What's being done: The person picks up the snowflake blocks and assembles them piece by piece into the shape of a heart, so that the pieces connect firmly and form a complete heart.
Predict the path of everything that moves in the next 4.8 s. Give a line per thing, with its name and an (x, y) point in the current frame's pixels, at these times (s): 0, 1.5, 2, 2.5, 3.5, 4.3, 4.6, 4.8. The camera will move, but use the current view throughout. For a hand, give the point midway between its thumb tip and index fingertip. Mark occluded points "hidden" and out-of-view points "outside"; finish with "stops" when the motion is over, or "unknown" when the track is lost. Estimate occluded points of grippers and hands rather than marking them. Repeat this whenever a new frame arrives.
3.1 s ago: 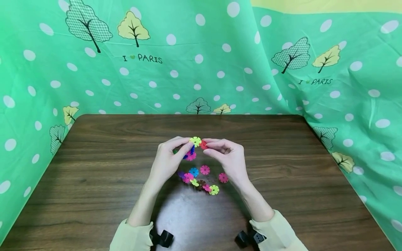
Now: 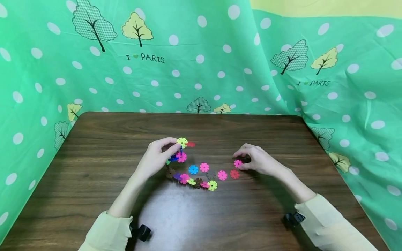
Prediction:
multicolored snowflake block chain: (182, 158) (186, 154) (189, 153) (190, 154) (189, 152) (188, 155) stops
red snowflake block: (191, 144) (197, 141) (200, 143) (200, 143) (199, 141) (194, 139) (191, 138) hidden
pink snowflake block: (238, 164) (232, 143) (217, 139) (208, 142) (207, 141) (202, 138) stops
left hand: (187, 146) (192, 140) (195, 142) (195, 143) (197, 141) (196, 139) (203, 139) (206, 140)
right hand: (242, 163) (237, 144) (223, 141) (215, 143) (213, 142) (209, 137) stops

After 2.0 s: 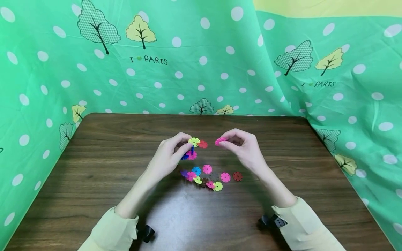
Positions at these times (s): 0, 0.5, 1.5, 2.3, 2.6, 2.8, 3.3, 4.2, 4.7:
multicolored snowflake block chain: (192, 155) (192, 156) (192, 154) (191, 156) (190, 157) (190, 157) (191, 159) (185, 151) (178, 145)
red snowflake block: (203, 144) (202, 145) (202, 143) (197, 141) (194, 140) hidden hidden (180, 134) (171, 129)
pink snowflake block: (220, 141) (211, 144) (210, 143) (204, 140) (203, 141) (202, 141) (202, 142) (188, 129) (178, 122)
left hand: (198, 144) (198, 145) (200, 143) (199, 140) (206, 141) (209, 142) (207, 143) (192, 130) (182, 123)
right hand: (226, 142) (218, 145) (216, 144) (212, 139) (210, 139) (210, 140) (210, 139) (229, 139) (240, 153)

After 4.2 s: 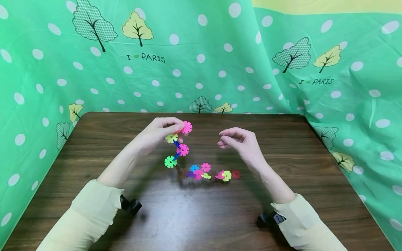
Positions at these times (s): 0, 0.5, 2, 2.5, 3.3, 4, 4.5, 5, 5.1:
multicolored snowflake block chain: (183, 150) (176, 144) (167, 139) (172, 139) (186, 139) stops
red snowflake block: (178, 132) (169, 127) (157, 125) (160, 124) (175, 125) (181, 126) (181, 127) stops
pink snowflake block: (187, 128) (176, 121) (162, 117) (165, 117) (180, 117) (187, 118) (188, 120) (190, 120) (191, 120)
red snowflake block: (236, 174) (236, 174) (237, 171) (240, 156) (217, 124) (195, 118) (196, 119) stops
left hand: (190, 128) (180, 122) (167, 118) (170, 118) (185, 118) (192, 119) (192, 119) (195, 121) (195, 121)
right hand: (227, 137) (238, 151) (242, 173) (246, 157) (225, 124) (204, 121) stops

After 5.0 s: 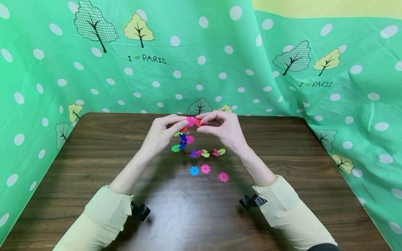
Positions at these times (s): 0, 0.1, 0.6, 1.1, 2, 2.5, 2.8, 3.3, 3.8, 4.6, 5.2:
red snowflake block: (184, 129) (185, 129) (185, 128) (185, 129) (167, 128) (164, 133) (165, 134) (166, 135) (165, 135) (172, 135) (181, 137)
pink snowflake block: (191, 121) (191, 121) (193, 120) (191, 120) (168, 120) (164, 124) (166, 126) (166, 127) (166, 127) (173, 127) (184, 128)
red snowflake block: (199, 122) (199, 122) (200, 121) (199, 119) (174, 114) (171, 118) (171, 119) (173, 120) (171, 120) (180, 122) (191, 125)
pink snowflake block: (224, 177) (224, 177) (224, 177) (224, 177) (224, 177) (224, 177) (224, 177) (224, 177) (224, 178) (227, 151) (212, 127)
left hand: (195, 122) (195, 122) (196, 120) (196, 120) (173, 120) (169, 125) (170, 126) (171, 127) (170, 127) (179, 127) (189, 129)
right hand: (205, 126) (205, 125) (203, 122) (202, 118) (228, 143) (231, 166) (231, 175) (229, 180) (229, 180) (233, 152) (219, 125)

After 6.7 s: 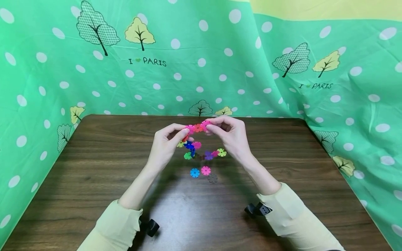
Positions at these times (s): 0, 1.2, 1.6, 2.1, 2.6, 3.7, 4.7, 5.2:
multicolored snowflake block chain: (196, 146) (193, 146) (194, 147) (192, 142) (186, 140) (178, 138) (187, 143) (194, 146)
red snowflake block: (185, 138) (182, 138) (182, 139) (178, 134) (172, 132) (163, 131) (173, 135) (181, 136)
pink snowflake block: (190, 130) (185, 130) (186, 131) (180, 127) (173, 125) (163, 124) (174, 127) (184, 129)
red snowflake block: (199, 128) (191, 125) (192, 126) (185, 120) (177, 117) (168, 116) (180, 120) (190, 122)
pink snowflake block: (205, 125) (199, 121) (199, 120) (190, 113) (182, 111) (172, 109) (184, 114) (196, 117)
brown snowflake block: (212, 178) (212, 178) (212, 178) (212, 178) (212, 178) (211, 178) (215, 146) (216, 121)
left hand: (195, 130) (201, 118) (201, 119) (194, 112) (186, 111) (175, 109) (188, 114) (199, 116)
right hand: (213, 125) (207, 117) (207, 116) (218, 122) (224, 143) (216, 180) (223, 150) (224, 121)

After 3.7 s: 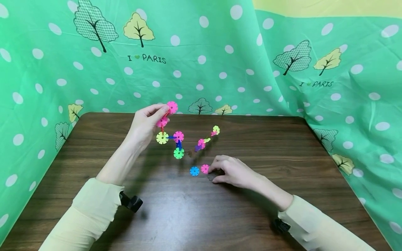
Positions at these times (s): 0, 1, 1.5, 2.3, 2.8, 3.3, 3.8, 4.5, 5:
multicolored snowflake block chain: (178, 137) (187, 141) (195, 144) (196, 149) (195, 149) (195, 148) (195, 147) (200, 148) (190, 141)
red snowflake block: (163, 130) (173, 133) (181, 134) (183, 138) (183, 139) (183, 138) (182, 135) (185, 140) (174, 136)
pink snowflake block: (163, 122) (174, 125) (184, 127) (187, 131) (186, 132) (186, 131) (186, 128) (184, 131) (173, 128)
red snowflake block: (168, 114) (180, 118) (190, 120) (193, 125) (193, 125) (192, 124) (192, 122) (190, 124) (178, 121)
pink snowflake block: (172, 107) (185, 112) (196, 115) (200, 120) (200, 120) (199, 119) (199, 117) (196, 119) (184, 114)
brown snowflake block: (212, 177) (216, 145) (217, 119) (209, 114) (206, 113) (204, 112) (204, 111) (200, 110) (188, 107)
left hand: (175, 107) (188, 112) (199, 114) (203, 119) (203, 120) (203, 119) (203, 115) (202, 117) (190, 111)
right hand: (216, 179) (223, 148) (225, 119) (215, 115) (213, 113) (214, 108) (213, 111) (208, 107) (217, 121)

